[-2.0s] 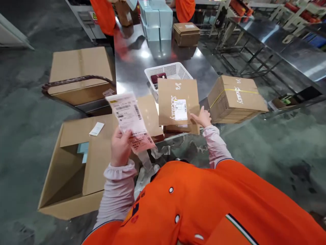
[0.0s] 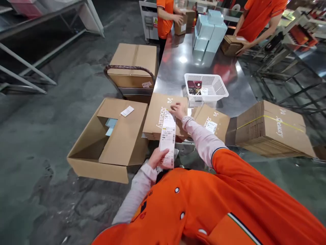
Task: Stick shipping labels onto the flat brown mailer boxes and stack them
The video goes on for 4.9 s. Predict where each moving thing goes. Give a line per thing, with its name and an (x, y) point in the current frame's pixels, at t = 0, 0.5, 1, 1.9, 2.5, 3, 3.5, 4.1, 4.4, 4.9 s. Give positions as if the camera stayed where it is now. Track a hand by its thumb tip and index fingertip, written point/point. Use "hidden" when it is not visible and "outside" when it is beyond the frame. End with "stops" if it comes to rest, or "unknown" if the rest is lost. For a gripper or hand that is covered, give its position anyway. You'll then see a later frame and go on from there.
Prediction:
strip of shipping labels: (167, 144) (166, 130) (165, 110) (170, 142) (166, 142) (154, 122) (171, 112) (173, 143) (168, 139) (150, 127)
flat brown Sbeauty mailer box: (164, 115) (171, 114) (209, 107) (210, 123) (210, 123) (210, 123) hidden hidden hidden hidden
flat brown Sbeauty mailer box: hidden hidden (169, 115) (169, 115) (169, 115) (169, 115) (208, 115) (210, 124) stops
white shipping label: (169, 120) (169, 119) (209, 115) (208, 126) (208, 126) (208, 126) hidden hidden hidden hidden
white shipping label: hidden hidden hidden hidden (168, 119) (169, 120) (209, 120) (207, 128) stops
right hand: (169, 109)/(173, 104) (173, 129)/(170, 129) (217, 118)/(226, 115) (168, 132)/(169, 132) (169, 110)/(172, 106) (174, 131)/(172, 128) (211, 124)/(219, 120) (171, 130)/(170, 129) (168, 114)/(170, 113) (168, 142)/(164, 138)

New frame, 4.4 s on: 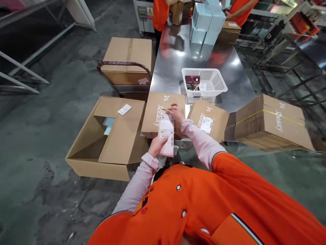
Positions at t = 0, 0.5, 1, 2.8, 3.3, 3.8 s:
strip of shipping labels: (167, 137) (147, 126) (166, 121) hidden (168, 112) (176, 146)
flat brown Sbeauty mailer box: (163, 114) (163, 114) (192, 104) (209, 121) hidden hidden
flat brown Sbeauty mailer box: hidden hidden (164, 99) (168, 114) (211, 112) (218, 125)
white shipping label: (167, 120) (166, 118) (195, 113) (205, 127) hidden hidden
left hand: (170, 139)/(168, 138) (149, 127)/(150, 129) (161, 109)/(163, 110) unknown
right hand: (166, 112)/(167, 110) (167, 141)/(163, 136) (210, 117)/(213, 114) (174, 126)/(176, 122) (214, 123)/(221, 118) (172, 141)/(173, 137)

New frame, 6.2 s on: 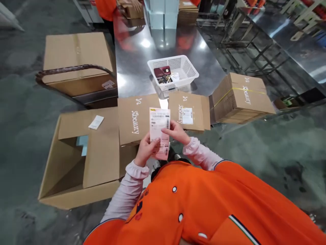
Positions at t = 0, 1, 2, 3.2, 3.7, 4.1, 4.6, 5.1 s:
strip of shipping labels: (159, 133) (147, 143) hidden (148, 148) (139, 130) (129, 111) (154, 139) (150, 144)
flat brown Sbeauty mailer box: (139, 118) (139, 118) (159, 103) (191, 112) (191, 112) (191, 112) hidden hidden
flat brown Sbeauty mailer box: hidden hidden hidden (140, 119) (143, 118) (161, 100) (187, 110) (187, 110)
white shipping label: hidden (143, 126) (164, 111) (185, 117) (185, 117) hidden hidden hidden
white shipping label: hidden hidden hidden (146, 123) (144, 122) (165, 108) (186, 113) (186, 113)
left hand: (159, 136)/(157, 128) (148, 139)/(147, 137) unknown
right hand: (162, 129)/(161, 123) (140, 120)/(142, 119) (178, 111)/(182, 107) (140, 113)/(143, 107) (151, 131)/(150, 127) (181, 109)/(186, 102) (153, 140)/(152, 136) (143, 136)/(148, 136)

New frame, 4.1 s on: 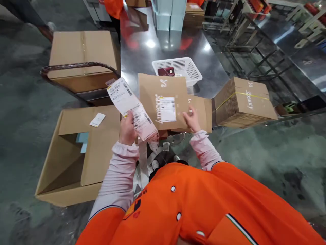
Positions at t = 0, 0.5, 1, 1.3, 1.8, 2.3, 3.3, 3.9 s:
strip of shipping labels: (132, 111) (156, 140) (151, 145) (146, 146) (141, 154) (126, 124) (153, 146) (147, 148)
flat brown Sbeauty mailer box: (164, 101) (189, 113) stops
flat brown mailer box with small print: hidden (142, 118) (142, 118) (142, 118) (142, 118) (146, 119) (198, 110) (198, 110)
white shipping label: (167, 109) (188, 115) (188, 115) (188, 115) (188, 115) (188, 115) hidden hidden
white shipping label: hidden hidden hidden hidden (143, 126) (144, 124) (196, 112) (196, 112)
left hand: (131, 111)/(135, 112) (153, 137)/(152, 133) (147, 137)/(146, 143) (144, 138)/(143, 141) (141, 160)/(142, 160) (125, 115)/(127, 118) (147, 140)/(144, 148) (148, 159)/(148, 156)
right hand: (183, 112)/(189, 105) (154, 141)/(153, 137) (144, 137)/(149, 137) (141, 130)/(143, 129) (139, 137)/(135, 125) (161, 123)/(166, 117) (145, 138)/(146, 138) (141, 116)/(143, 115)

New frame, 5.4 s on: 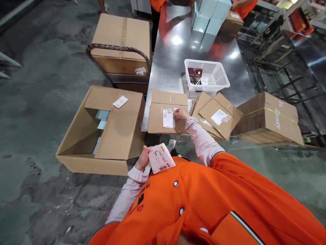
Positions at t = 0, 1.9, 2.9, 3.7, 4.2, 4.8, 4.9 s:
strip of shipping labels: (161, 158) (164, 130) (162, 131) (152, 132) (173, 140) (178, 130) (169, 131)
flat brown mailer box with small print: (168, 112) (168, 112) (168, 112) (169, 100) (216, 113) (223, 103) (223, 103)
white shipping label: (168, 118) (167, 120) (169, 118) (168, 110) (214, 116) (221, 106) (221, 106)
left hand: (149, 144)/(156, 154) (164, 112)/(166, 110) (159, 114)/(161, 108) (156, 115)/(150, 111) (183, 125)/(176, 123) (188, 96)/(180, 101) (167, 82)/(162, 93)
right hand: (174, 115)/(174, 117) (166, 113)/(169, 114) (167, 112)/(169, 104) (191, 109)/(196, 103) (201, 137)/(200, 123) (185, 150)/(173, 134) (176, 145)/(171, 137)

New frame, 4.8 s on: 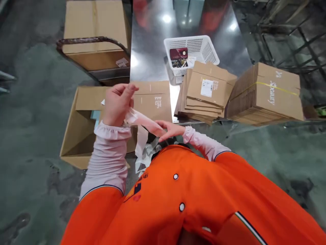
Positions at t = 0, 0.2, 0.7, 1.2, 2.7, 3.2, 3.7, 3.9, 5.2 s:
strip of shipping labels: (144, 122) (136, 124) (136, 115) (91, 127) hidden (129, 107) (158, 122) (151, 127) hidden
flat brown mailer box with small print: (151, 101) (151, 101) (151, 101) (151, 101) (151, 101) (147, 93) (197, 87) stops
flat brown mailer box with small print: hidden hidden hidden hidden hidden hidden (142, 100) (142, 100) (144, 89)
white shipping label: hidden hidden hidden hidden (148, 108) (150, 107) (193, 95) stops
left hand: (137, 83)/(139, 90) (107, 70)/(113, 84) (138, 122)/(122, 107) unknown
right hand: (158, 142)/(149, 126) (152, 137)/(149, 130) (146, 113)/(143, 111) (126, 114)/(119, 102) (144, 128)/(140, 120) (170, 107)/(174, 103) (159, 109)/(163, 106) (148, 122)/(153, 122) (166, 107)/(172, 100)

